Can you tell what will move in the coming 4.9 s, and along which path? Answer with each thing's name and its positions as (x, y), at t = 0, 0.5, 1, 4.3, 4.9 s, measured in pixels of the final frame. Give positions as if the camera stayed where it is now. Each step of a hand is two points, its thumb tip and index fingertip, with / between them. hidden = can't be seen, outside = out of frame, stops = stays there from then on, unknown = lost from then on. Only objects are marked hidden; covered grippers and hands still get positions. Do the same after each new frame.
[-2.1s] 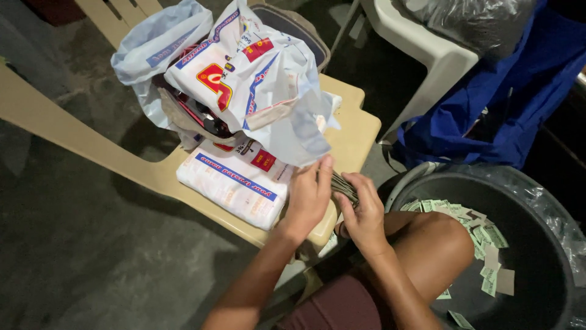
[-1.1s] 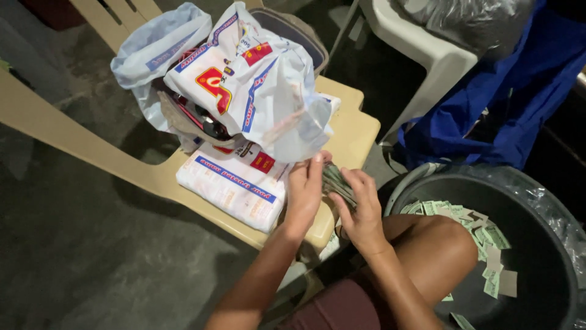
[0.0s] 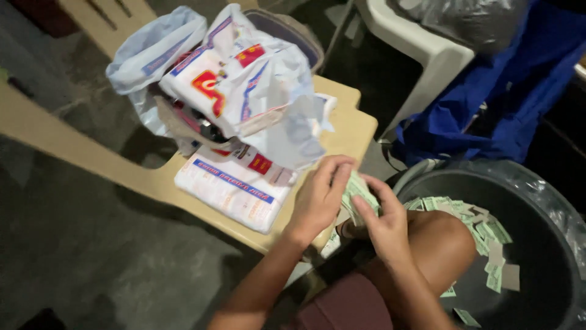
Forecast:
stack of green printed labels: (359, 195) (497, 247) (541, 300) (479, 315) (449, 316)
left hand: (349, 165)/(355, 159) (541, 275)/(535, 238) (583, 317)/(539, 306) (327, 253)/(326, 247) (316, 252)/(312, 245)
right hand: (352, 198)/(362, 175) (493, 263)/(496, 244) (495, 316)/(578, 285) (371, 229)/(353, 218) (373, 207)/(361, 210)

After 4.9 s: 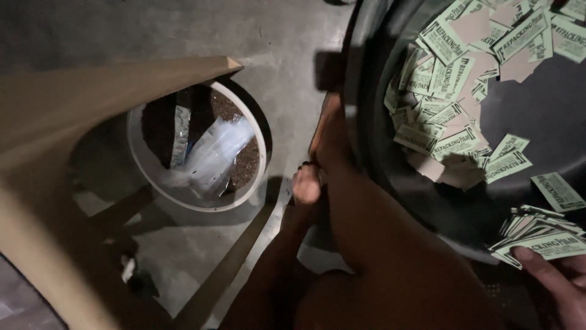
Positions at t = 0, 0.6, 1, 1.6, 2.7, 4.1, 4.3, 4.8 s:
stack of green printed labels: (540, 238) (452, 203) (426, 189) outside outside hidden hidden hidden
small bunch of green labels: hidden (286, 168) (346, 24) outside hidden hidden hidden hidden
left hand: (308, 197)/(299, 188) (295, 178)/(291, 173) (363, 100)/(327, 48) outside unknown
right hand: (338, 108)/(324, 122) (453, 219)/(464, 194) (428, 205)/(432, 193) outside outside (491, 119)/(492, 119) (510, 74)/(515, 69) (493, 94)/(493, 82)

